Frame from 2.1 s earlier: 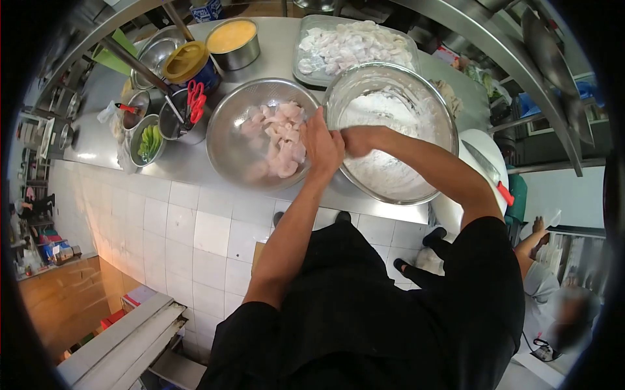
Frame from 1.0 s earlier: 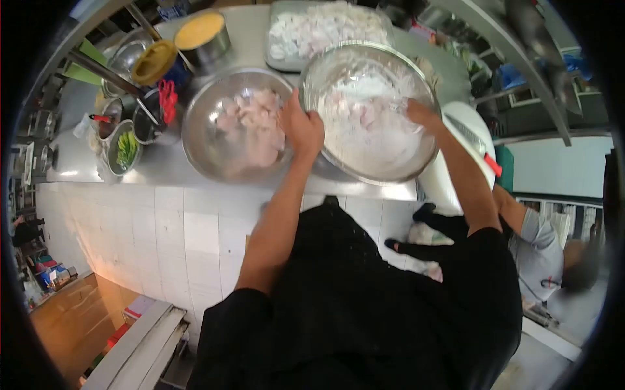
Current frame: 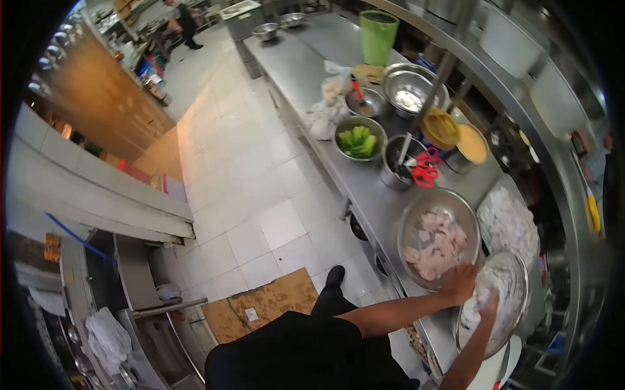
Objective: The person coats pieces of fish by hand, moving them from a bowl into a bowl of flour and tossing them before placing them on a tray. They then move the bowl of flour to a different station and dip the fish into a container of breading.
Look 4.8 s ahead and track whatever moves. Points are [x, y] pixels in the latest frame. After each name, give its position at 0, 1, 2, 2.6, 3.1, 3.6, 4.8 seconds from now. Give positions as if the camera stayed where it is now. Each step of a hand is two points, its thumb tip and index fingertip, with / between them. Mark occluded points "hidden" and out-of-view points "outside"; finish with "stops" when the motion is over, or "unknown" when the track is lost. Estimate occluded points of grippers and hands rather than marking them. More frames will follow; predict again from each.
large steel bowl of flour: [493, 304] [477, 313] [481, 303] stops
handful of fish pieces: [483, 295] [478, 307] [478, 301] [478, 303] [468, 303] [478, 275] [496, 283]
left hand: [470, 283]/[477, 262] [425, 215]/[431, 206] [474, 271]/[478, 257] [475, 272]/[480, 260] [474, 274]/[478, 262] [475, 275]/[477, 265] [474, 277]/[476, 266]
right hand: [493, 290]/[486, 285] [510, 307]/[509, 304] [493, 301]/[497, 303] [472, 312]/[473, 298] [471, 308]/[479, 304] [467, 285]/[477, 275] [507, 283]/[505, 279]

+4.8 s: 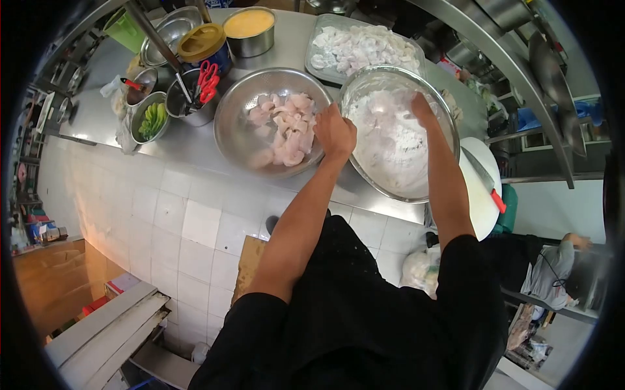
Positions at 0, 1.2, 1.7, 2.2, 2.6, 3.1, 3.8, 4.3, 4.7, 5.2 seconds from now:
handful of fish pieces: [393, 106] [388, 126] [386, 119] [368, 114] [392, 115] [374, 116] [371, 110] [365, 115] [389, 108] [359, 120]
right hand: [402, 97]/[399, 96] [382, 123]/[381, 117] [382, 126]/[383, 109] [365, 124]/[362, 109] [393, 123]/[389, 108] [377, 123]/[375, 109] [373, 125]/[376, 98] [361, 125]/[360, 110] [380, 106]/[384, 93] [366, 125]/[364, 116]

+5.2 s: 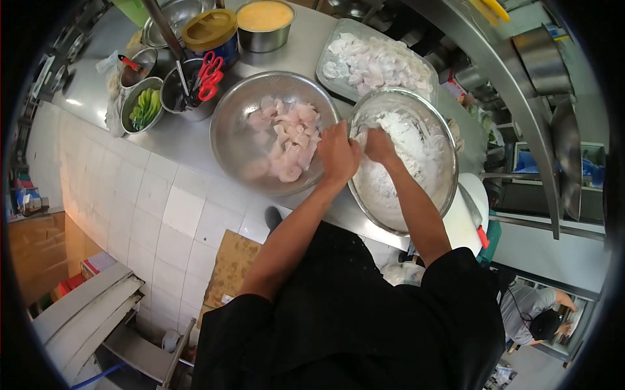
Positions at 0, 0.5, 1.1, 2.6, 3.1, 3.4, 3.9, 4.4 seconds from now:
handful of fish pieces: [362, 139] [424, 78] [370, 59] hidden hidden hidden hidden hidden
handful of fish pieces: [289, 159] [289, 159] [289, 159] [380, 171] [379, 179] [373, 179] [384, 151] [395, 156]
left hand: [351, 141]/[344, 122] [350, 140]/[344, 124] [293, 180]/[285, 137] [377, 175]/[378, 162] [350, 155]/[356, 129] [352, 158]/[354, 131] [353, 161]/[357, 139] [352, 161]/[357, 140]
right hand: [368, 147]/[368, 137] [414, 78]/[415, 64] [372, 48]/[369, 42] [382, 206]/[376, 198] [404, 138]/[405, 136] [361, 185]/[358, 167] [400, 171]/[399, 163] [393, 146]/[394, 140]

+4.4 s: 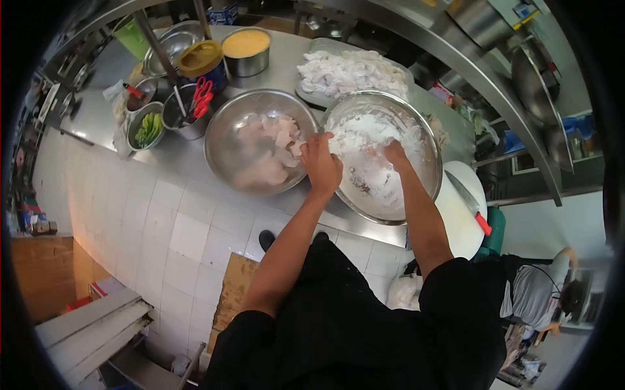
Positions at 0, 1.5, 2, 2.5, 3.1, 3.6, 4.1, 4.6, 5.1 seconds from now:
handful of fish pieces: [375, 152] [356, 147] [346, 144] [363, 150] [352, 134] [363, 152] [343, 148] [357, 144] [352, 142]
right hand: [374, 145]/[375, 140] [365, 163]/[364, 143] [347, 159]/[338, 150] [374, 163]/[374, 160] [353, 140]/[360, 131] [381, 160]/[376, 148] [347, 159]/[341, 142] [369, 160]/[372, 140] [359, 148]/[355, 130]

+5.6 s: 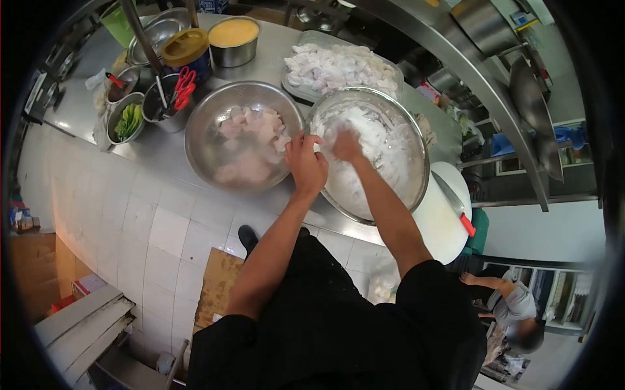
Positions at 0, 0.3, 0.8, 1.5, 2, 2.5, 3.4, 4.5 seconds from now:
handful of fish pieces: [336, 134] [346, 127] [337, 138] [340, 130] [364, 126] [371, 62] hidden hidden
handful of fish pieces: hidden hidden [244, 122] [244, 122] [244, 122] [244, 122] [261, 134] [341, 163]
left hand: [314, 155]/[319, 141] [316, 154]/[320, 141] [315, 154]/[319, 143] [317, 156]/[323, 143] [317, 157]/[321, 143] [313, 153]/[313, 133] [265, 137]/[267, 132] [314, 137]/[325, 116]
right hand: [332, 142]/[337, 127] [353, 131]/[346, 117] [341, 144]/[338, 134] [336, 135]/[336, 120] [358, 132]/[369, 112] [371, 54]/[373, 51] [328, 165]/[330, 158] [339, 152]/[333, 153]

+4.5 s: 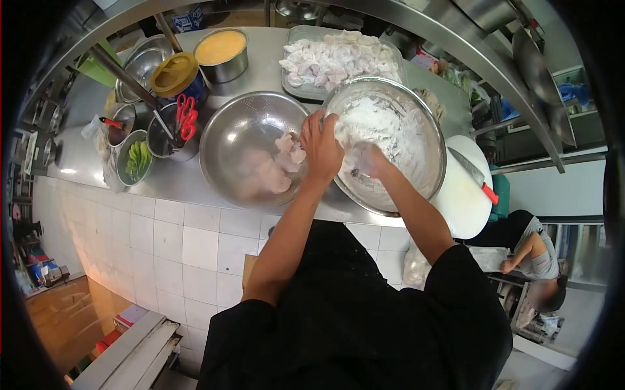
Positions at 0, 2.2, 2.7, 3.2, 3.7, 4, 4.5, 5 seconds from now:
handful of fish pieces: [359, 156] [339, 123] [361, 142] [361, 152] [349, 125] [353, 129] [350, 124] [360, 131]
left hand: [330, 141]/[337, 119] [329, 145]/[325, 123] [329, 145]/[326, 125] stops
right hand: [356, 146]/[350, 147] [338, 132]/[340, 121] [369, 138]/[364, 120] [359, 138]/[349, 136] [344, 129]/[343, 122] [357, 134]/[355, 120] [350, 122]/[357, 114] [382, 125]/[383, 111]

